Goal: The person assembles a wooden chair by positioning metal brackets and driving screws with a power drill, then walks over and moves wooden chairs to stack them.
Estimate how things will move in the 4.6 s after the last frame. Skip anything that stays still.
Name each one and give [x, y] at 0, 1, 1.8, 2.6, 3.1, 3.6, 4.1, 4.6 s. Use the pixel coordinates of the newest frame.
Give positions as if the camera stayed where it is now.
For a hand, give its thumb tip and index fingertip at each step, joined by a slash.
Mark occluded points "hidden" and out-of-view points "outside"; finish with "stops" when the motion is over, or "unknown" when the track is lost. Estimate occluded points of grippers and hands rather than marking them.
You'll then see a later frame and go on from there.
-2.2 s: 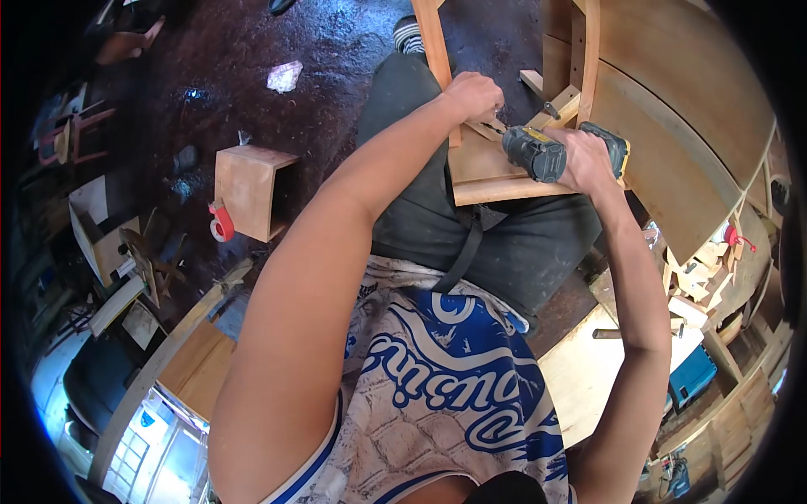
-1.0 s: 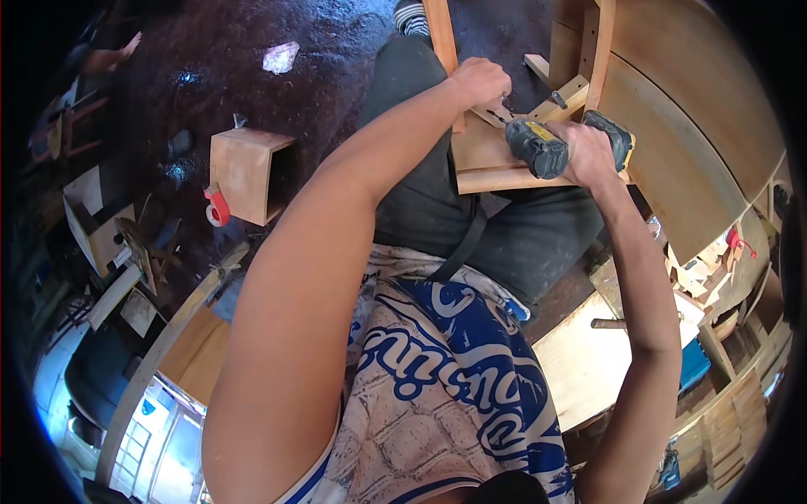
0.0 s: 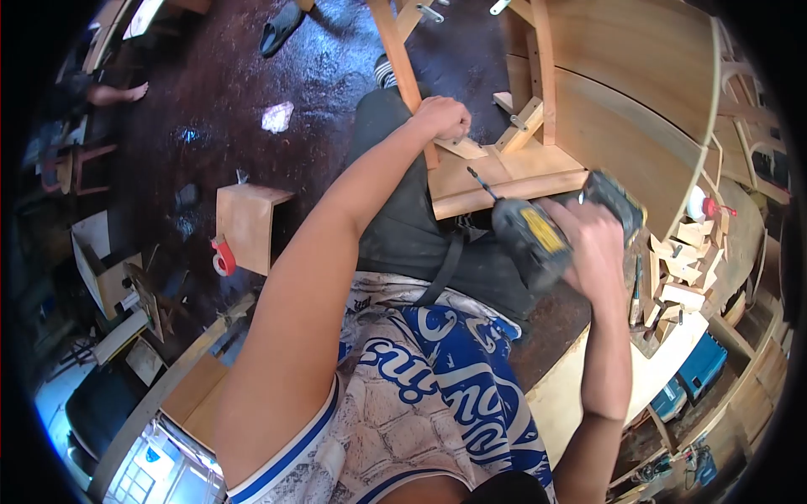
black and yellow cordless drill: [564, 228] [612, 348] [636, 327] stops
wooden chair with metal brackets: [530, 82] [555, 93] [561, 81] [540, 27] outside outside outside outside
left hand: [460, 129]/[462, 131] [461, 131]/[471, 123] [468, 209]/[489, 178] [452, 104]/[445, 83] [451, 67]/[450, 57] [444, 72]/[435, 59] [410, 58]/[404, 76] [386, 126]/[394, 130]
right hand: [551, 240]/[550, 210] [608, 339]/[619, 340] [610, 326]/[623, 339] [576, 220]/[594, 207] [572, 162]/[589, 154] [673, 34]/[673, 46] outside unknown

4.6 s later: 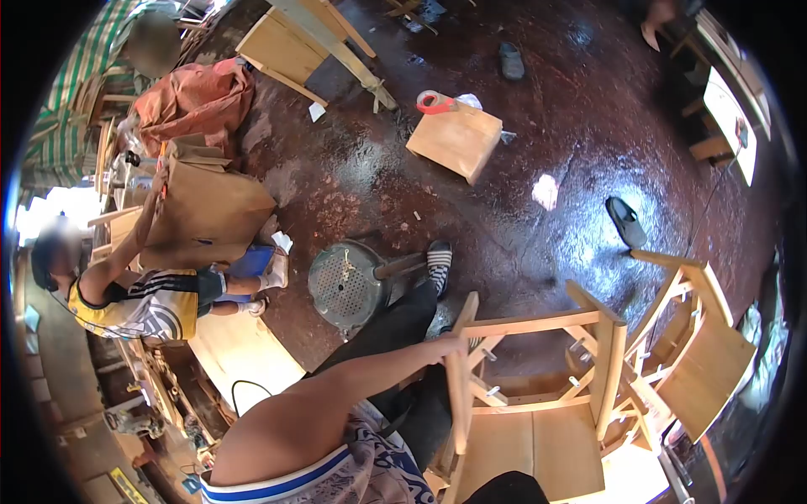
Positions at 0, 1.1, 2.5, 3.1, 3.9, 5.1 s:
wooden chair with metal brackets: [536, 397] [515, 44] [437, 22] stops
left hand: [465, 352]/[466, 346] [359, 57]/[366, 59] [438, 279]/[445, 288] [449, 386]/[467, 373] [430, 447]/[435, 434] [362, 224]/[362, 219]
right hand: [577, 470]/[581, 466] [605, 14]/[617, 13] [490, 125]/[494, 130] [337, 270]/[342, 272] [305, 353]/[310, 351] [605, 317]/[604, 312]

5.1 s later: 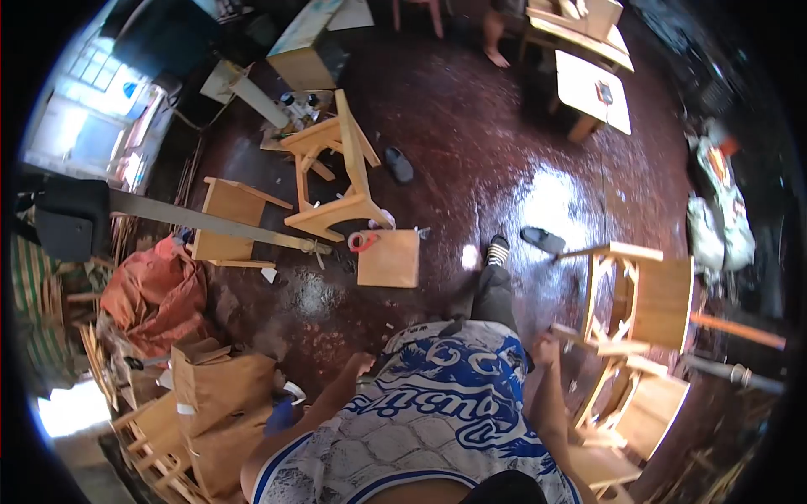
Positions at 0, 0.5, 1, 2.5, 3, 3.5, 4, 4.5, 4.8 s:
left hand: [370, 367]/[368, 364] [418, 210]/[419, 211] [411, 180]/[415, 185] outside/[315, 2] outside outside outside stops
right hand: [540, 338]/[537, 337] [586, 213]/[581, 218] [504, 70]/[501, 72] outside outside outside outside outside outside

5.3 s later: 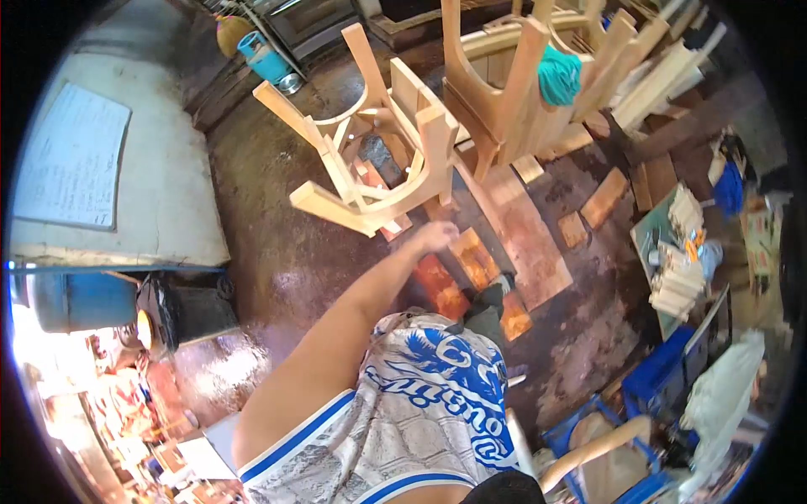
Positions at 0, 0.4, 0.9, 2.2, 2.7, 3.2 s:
wooden chair frame: [590, 66] [590, 66] [590, 66] [590, 66] [600, 28] [607, 25]
left hand: [453, 237]/[453, 237] [458, 234]/[457, 234] [500, 200]/[492, 206] [620, 84]/[614, 90] [610, 29]/[602, 30] [622, 21]/[617, 23]
right hand: [505, 419]/[501, 420] [673, 276]/[671, 273] [649, 215]/[646, 218] [666, 75]/[663, 76] [650, 27]/[644, 29] [654, 24]/[653, 29]

